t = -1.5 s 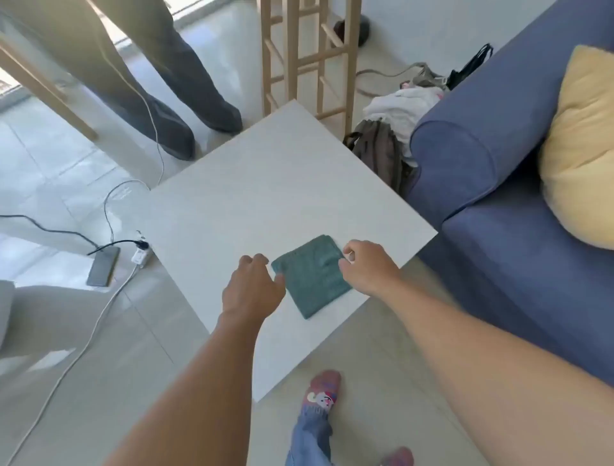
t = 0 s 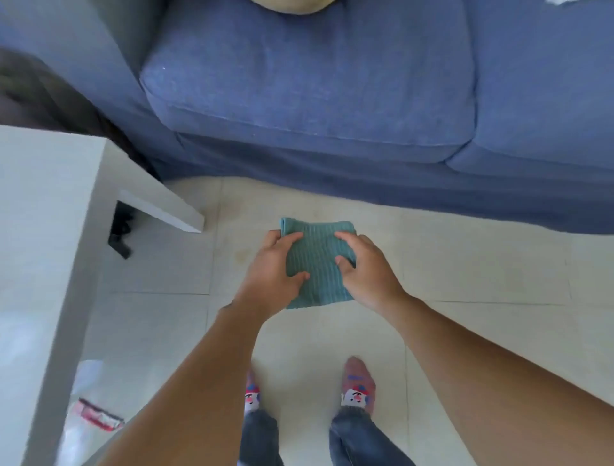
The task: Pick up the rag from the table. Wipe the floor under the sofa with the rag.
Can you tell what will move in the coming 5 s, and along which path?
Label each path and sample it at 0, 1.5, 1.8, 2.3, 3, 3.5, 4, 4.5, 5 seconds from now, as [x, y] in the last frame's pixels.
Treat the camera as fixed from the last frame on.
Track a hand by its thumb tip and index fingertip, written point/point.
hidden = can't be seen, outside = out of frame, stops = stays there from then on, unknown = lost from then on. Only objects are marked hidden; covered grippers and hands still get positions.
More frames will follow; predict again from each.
teal folded rag: [319, 261] [375, 236] [371, 285] [377, 282] [373, 227] [374, 227] [271, 208] [261, 208] [248, 218]
left hand: [306, 272]/[300, 231] [328, 273]/[344, 222] [329, 273]/[343, 224] [319, 277]/[337, 230] [300, 267]/[314, 221] [280, 264]/[283, 215] [243, 274]/[238, 223] [233, 284]/[226, 236] [221, 297]/[220, 244]
right hand: [339, 255]/[335, 232] [369, 233]/[378, 214] [365, 276]/[379, 260] [368, 275]/[381, 258] [361, 220]/[371, 202] [363, 222]/[374, 206] [256, 206]/[264, 186] [244, 207]/[251, 187] [231, 219]/[237, 198]

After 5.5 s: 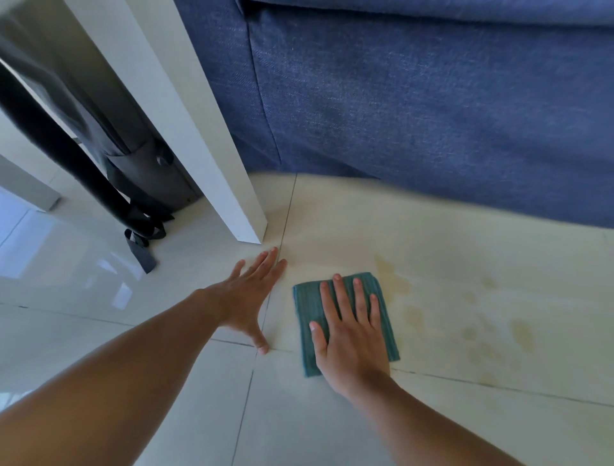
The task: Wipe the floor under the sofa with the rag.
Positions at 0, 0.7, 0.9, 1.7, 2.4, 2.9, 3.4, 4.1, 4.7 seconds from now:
teal folded rag: [343, 323] [310, 292] [302, 273] [331, 302] [500, 390] [551, 335] [508, 303] [369, 268] [458, 331]
left hand: [271, 353]/[284, 256] [253, 351]/[253, 256] [251, 352]/[252, 255] [271, 344]/[281, 255] [358, 304]/[343, 255] [350, 308]/[339, 259] [351, 306]/[338, 257] [302, 316]/[285, 265] [363, 302]/[347, 253]
right hand: [316, 319]/[328, 280] [282, 286]/[295, 252] [273, 266]/[284, 235] [309, 300]/[320, 264] [477, 381]/[493, 342] [529, 325]/[551, 296] [485, 294]/[504, 265] [345, 265]/[362, 233] [434, 326]/[450, 289]

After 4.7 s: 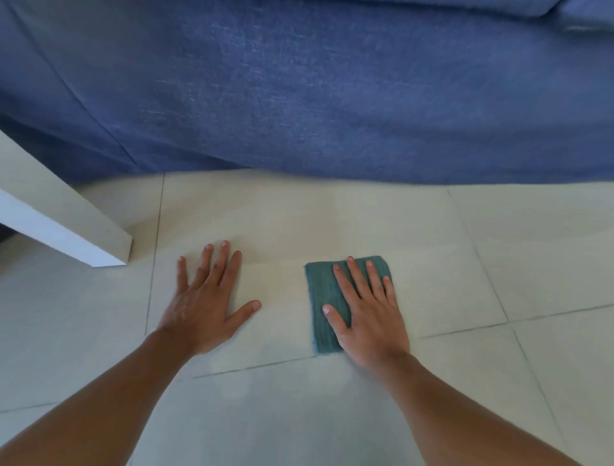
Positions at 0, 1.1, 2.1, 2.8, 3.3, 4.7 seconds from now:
teal folded rag: [350, 304] [294, 228] [139, 315] [204, 311] [362, 317] [330, 274]
left hand: [256, 301]/[234, 252] [227, 302]/[199, 259] [81, 365]/[62, 320] [135, 339]/[123, 297] [246, 292]/[241, 260] [255, 282]/[255, 251]
right hand: [329, 305]/[339, 266] [269, 229]/[282, 196] [98, 338]/[99, 287] [174, 323]/[181, 274] [340, 321]/[353, 279] [305, 274]/[322, 240]

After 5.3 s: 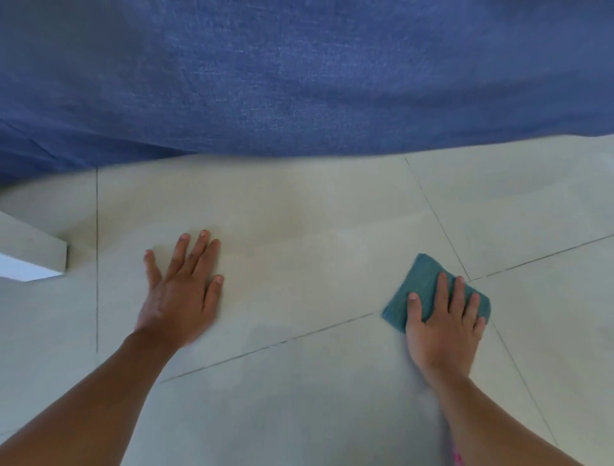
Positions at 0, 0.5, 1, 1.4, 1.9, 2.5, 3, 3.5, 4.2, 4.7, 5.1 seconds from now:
teal folded rag: [435, 300] [359, 204] [226, 229] [157, 269] [204, 364] [291, 263] [114, 308] [122, 406] [292, 324] [353, 247] [297, 254]
left hand: [216, 278]/[213, 245] [217, 279]/[214, 245] [172, 309]/[153, 271] [92, 355]/[72, 313] [93, 354]/[70, 314] [99, 352]/[74, 312] [25, 397]/outside [24, 391]/[8, 347] [166, 318]/[156, 274] [209, 296]/[200, 262] [211, 294]/[200, 259]
right hand: [417, 296]/[447, 278] [339, 201]/[361, 179] [194, 235]/[207, 197] [117, 283]/[129, 236] [175, 386]/[180, 328] [267, 269]/[287, 232] [71, 333]/[72, 281] [72, 447]/[71, 380] [270, 336]/[275, 288] [335, 250]/[348, 218] [273, 260]/[285, 223]

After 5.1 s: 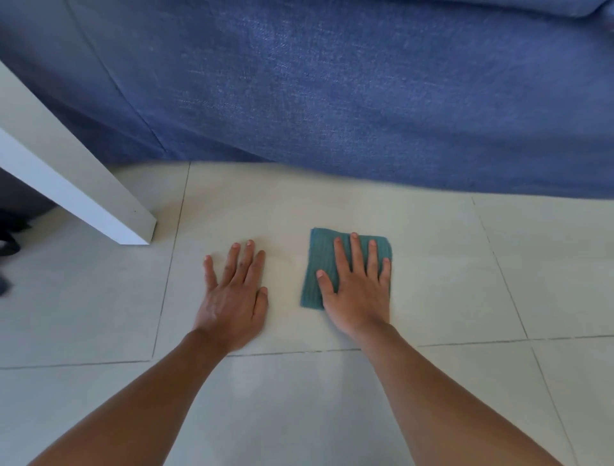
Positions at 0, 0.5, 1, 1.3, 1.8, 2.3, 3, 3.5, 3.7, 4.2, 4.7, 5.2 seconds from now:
teal folded rag: [346, 270] [348, 272] [351, 274] [339, 248] [319, 246] [315, 271] [403, 262] [251, 326] [268, 333] [202, 335] [337, 307] [345, 305]
left hand: [262, 288]/[258, 255] [316, 262]/[309, 237] [327, 258]/[316, 238] [310, 226]/[307, 198] [295, 233]/[299, 210] [265, 262]/[264, 232] [269, 279]/[261, 249] [198, 268]/[197, 247] [205, 263]/[205, 243] [147, 277]/[154, 262] [226, 274]/[229, 253] [328, 284]/[316, 251]
right hand: [323, 270]/[340, 238] [373, 272]/[386, 273] [377, 268]/[385, 251] [363, 238]/[365, 213] [343, 230]/[341, 214] [299, 272]/[306, 237] [386, 262]/[405, 239] [222, 340]/[230, 296] [241, 346]/[248, 300] [165, 350]/[170, 305] [314, 312]/[326, 273] [368, 299]/[375, 304]

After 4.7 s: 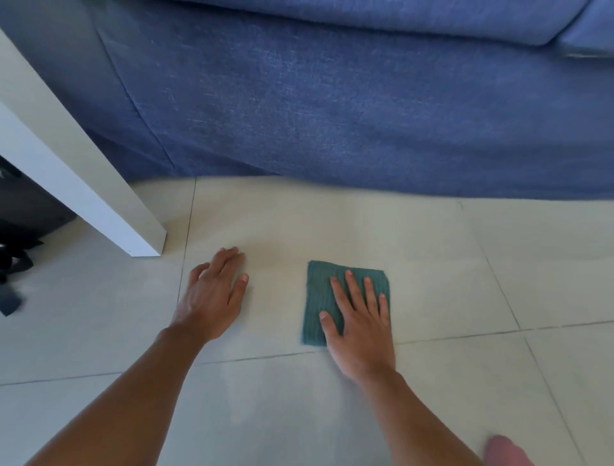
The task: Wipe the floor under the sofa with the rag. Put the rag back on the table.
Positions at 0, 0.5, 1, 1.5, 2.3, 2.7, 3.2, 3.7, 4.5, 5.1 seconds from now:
teal folded rag: [346, 305] [353, 303] [360, 305] [355, 286] [331, 277] [335, 335] [365, 291] [331, 308] [319, 217] [279, 81]
left hand: [242, 277]/[241, 259] [337, 283]/[324, 253] [341, 297]/[332, 297] [333, 270]/[328, 255] [289, 287]/[294, 252] [280, 283]/[281, 254] [276, 282]/[286, 256] [316, 286]/[306, 277] [294, 198]/[307, 182] [243, 51]/[230, 0]
right hand: [325, 310]/[334, 273] [374, 297]/[381, 302] [380, 289]/[388, 288] [385, 268]/[388, 263] [349, 266]/[348, 245] [313, 349]/[322, 306] [343, 297]/[359, 263] [360, 308]/[369, 304] [347, 213]/[342, 198] [318, 45]/[297, 24]

